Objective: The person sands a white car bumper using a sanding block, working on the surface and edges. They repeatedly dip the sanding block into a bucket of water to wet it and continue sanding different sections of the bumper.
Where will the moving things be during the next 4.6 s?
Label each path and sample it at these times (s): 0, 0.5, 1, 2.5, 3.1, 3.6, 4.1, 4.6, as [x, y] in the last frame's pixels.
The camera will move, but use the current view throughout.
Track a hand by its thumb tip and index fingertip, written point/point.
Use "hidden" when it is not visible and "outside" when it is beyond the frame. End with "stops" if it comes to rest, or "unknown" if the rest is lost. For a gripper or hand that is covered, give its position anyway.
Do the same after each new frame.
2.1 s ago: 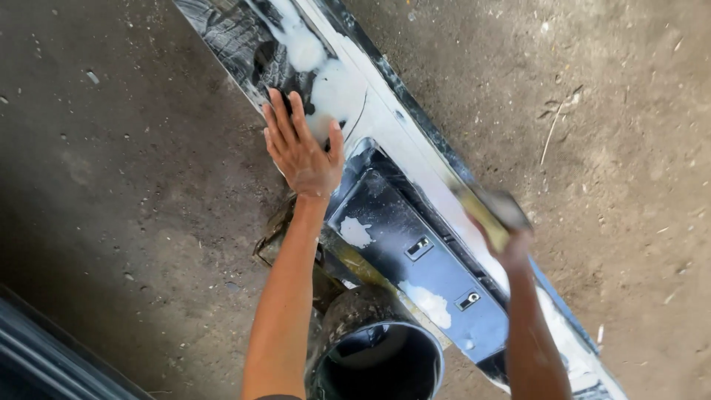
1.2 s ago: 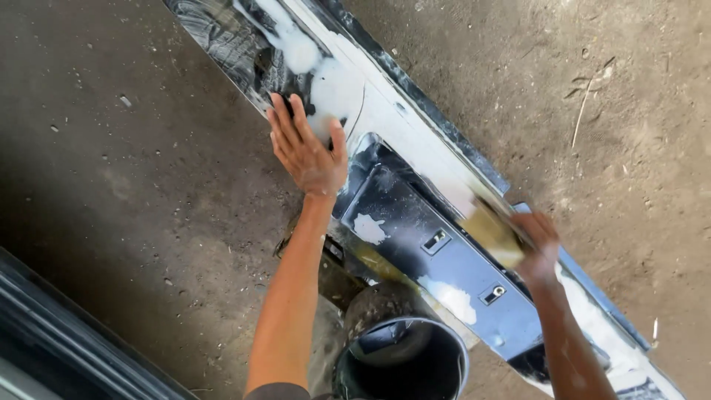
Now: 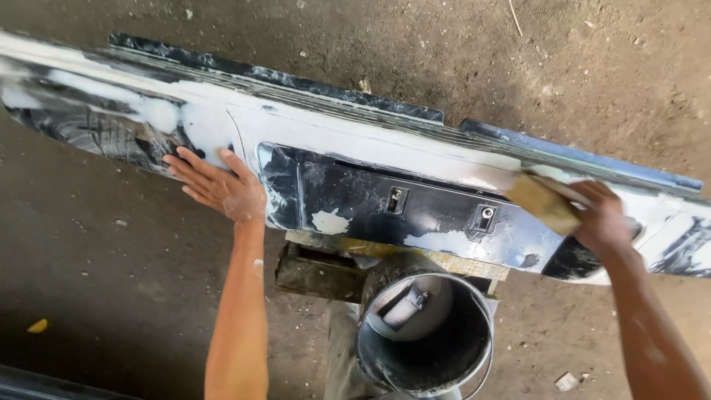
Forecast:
sanding block wrapped in sandpaper: [545, 200] [523, 344] [430, 296] [519, 341] [466, 335] [393, 295] [417, 307] [442, 200]
left hand: [221, 149]/[177, 144] [471, 177]/[433, 128] [407, 288]/[408, 286] [437, 297]/[440, 306] [266, 107]/[255, 90] [499, 196]/[470, 147] [365, 150]/[349, 110] [379, 142]/[348, 107]
right hand: [562, 216]/[563, 191] [490, 388]/[494, 371] [421, 304]/[416, 294] [503, 350]/[510, 328] [479, 352]/[472, 337] [398, 309]/[397, 300] [418, 326]/[413, 314] [442, 222]/[436, 209]

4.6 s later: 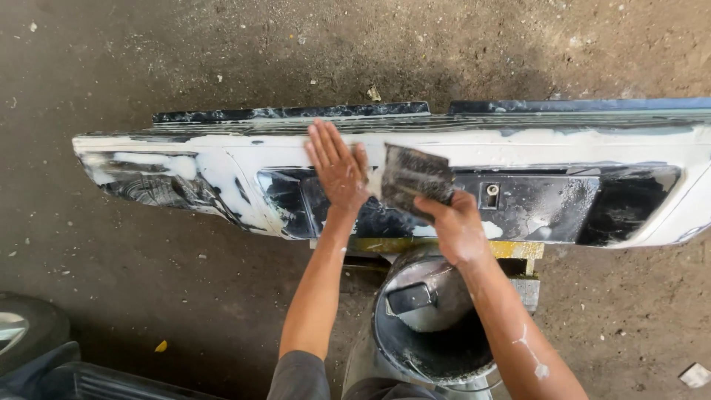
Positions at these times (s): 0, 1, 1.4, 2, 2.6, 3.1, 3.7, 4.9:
sanding block wrapped in sandpaper: [416, 182] [580, 315] [420, 292] [441, 287] [274, 133] [213, 145] [205, 135] [150, 133]
left hand: [360, 144]/[326, 121] [606, 177]/[589, 134] [436, 172]/[423, 135] [243, 154]/[207, 134] [174, 142]/[142, 131] [147, 148]/[119, 141] [133, 156]/[110, 150] [136, 154]/[121, 148]
right hand: [419, 203]/[413, 192] [587, 329]/[582, 323] [440, 300]/[435, 292] [441, 295]/[439, 273] [278, 143]/[279, 132] [236, 139]/[218, 140] [210, 145]/[214, 141] [150, 139]/[156, 136]

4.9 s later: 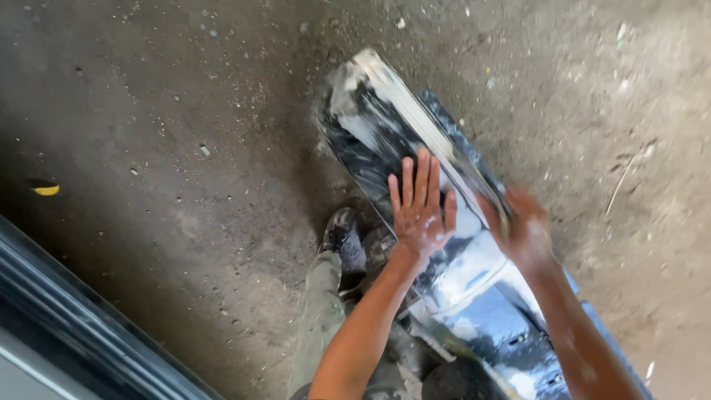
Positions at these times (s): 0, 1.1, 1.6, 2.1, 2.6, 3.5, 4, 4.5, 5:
sanding block wrapped in sandpaper: [484, 191] [523, 250] [577, 343] outside outside outside outside outside outside
left hand: [450, 191]/[431, 159] [452, 197]/[431, 164] [523, 304]/[512, 284] outside outside outside outside outside outside
right hand: [480, 197]/[488, 202] [517, 259]/[516, 258] [549, 351]/[574, 333] outside outside outside outside outside outside

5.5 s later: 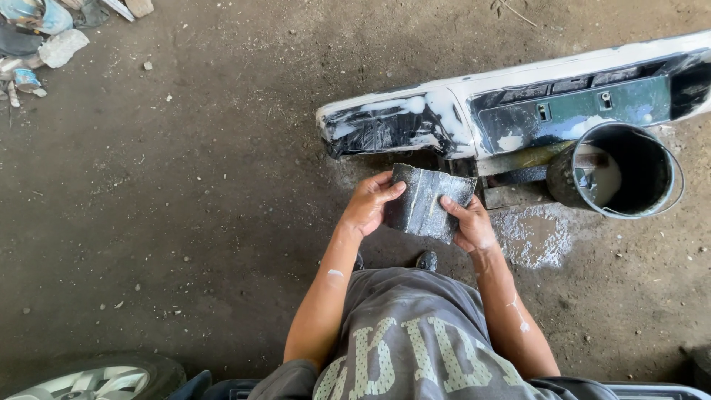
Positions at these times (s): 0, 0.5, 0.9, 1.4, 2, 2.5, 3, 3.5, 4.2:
sanding block wrapped in sandpaper: [430, 202] [404, 192] [358, 173] [355, 100] [385, 47] [368, 53] [382, 86] [401, 89] [384, 77]
left hand: [402, 185]/[406, 177] [372, 179]/[372, 174] [336, 169]/[333, 164] [336, 90]/[339, 88] [369, 38]/[370, 43] [365, 48]/[369, 52] [372, 83]/[387, 79] [369, 83]/[394, 74] [369, 79]/[393, 73]
right hand: [443, 198]/[437, 190] [407, 186]/[400, 181] [360, 165]/[357, 161] [365, 95]/[363, 91] [390, 36]/[390, 38] [340, 36]/[358, 45] [373, 76]/[373, 82] [382, 84]/[385, 88] [389, 68]/[391, 80]

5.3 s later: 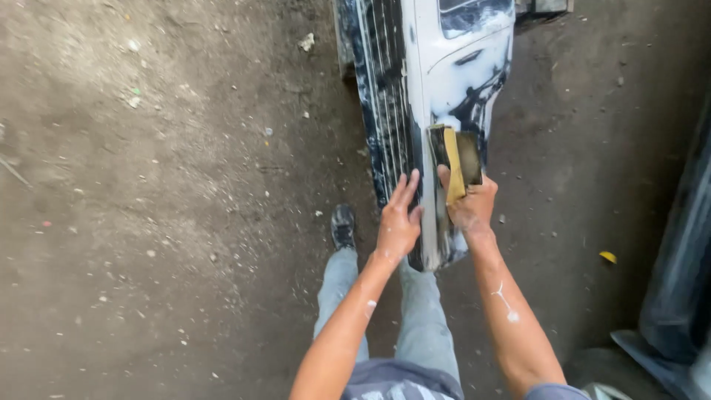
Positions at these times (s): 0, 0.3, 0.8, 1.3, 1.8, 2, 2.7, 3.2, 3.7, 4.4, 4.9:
sanding block wrapped in sandpaper: [457, 161] [446, 192] [449, 151] [419, 149] [429, 204] [428, 183] [435, 224] [433, 208] [438, 158] [434, 228] [437, 209]
left hand: [422, 215]/[417, 177] [422, 217]/[416, 180] [464, 199]/[419, 161] [451, 159]/[423, 155] [437, 210]/[430, 203] [436, 193]/[424, 181] [443, 225]/[425, 204] [443, 217]/[420, 196] [437, 180]/[418, 156] [442, 233]/[419, 209] [445, 222]/[421, 200]
right hand: [444, 186]/[451, 193] [429, 193]/[435, 185] [435, 156]/[447, 158] [427, 185]/[433, 134] [498, 162]/[495, 148] [497, 83]/[496, 74] [447, 61]/[449, 48] stops

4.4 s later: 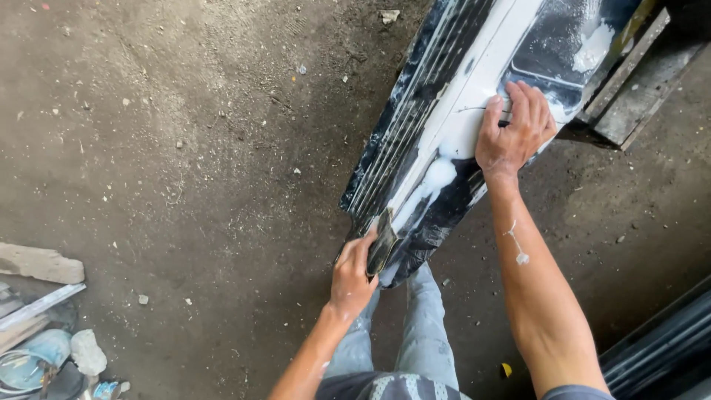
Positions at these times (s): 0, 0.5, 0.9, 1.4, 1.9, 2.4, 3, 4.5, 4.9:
sanding block wrapped in sandpaper: [381, 242] [396, 228] [426, 113] [419, 208] [409, 155] [422, 200] [426, 204] [413, 215] [420, 189]
left hand: [386, 251]/[380, 216] [395, 243]/[386, 209] [429, 137]/[424, 126] [412, 227]/[405, 191] [418, 168]/[414, 145] [419, 201]/[415, 184] [422, 247]/[423, 219] [405, 218]/[396, 201] [412, 200]/[402, 186]
right hand: [497, 99]/[509, 87] [495, 101]/[507, 89] [496, 100]/[507, 88] [498, 102]/[510, 90] [478, 124]/[490, 111] [450, 207]/[442, 197] [449, 210]/[440, 200] [493, 112]/[495, 114] [492, 113]/[493, 114]

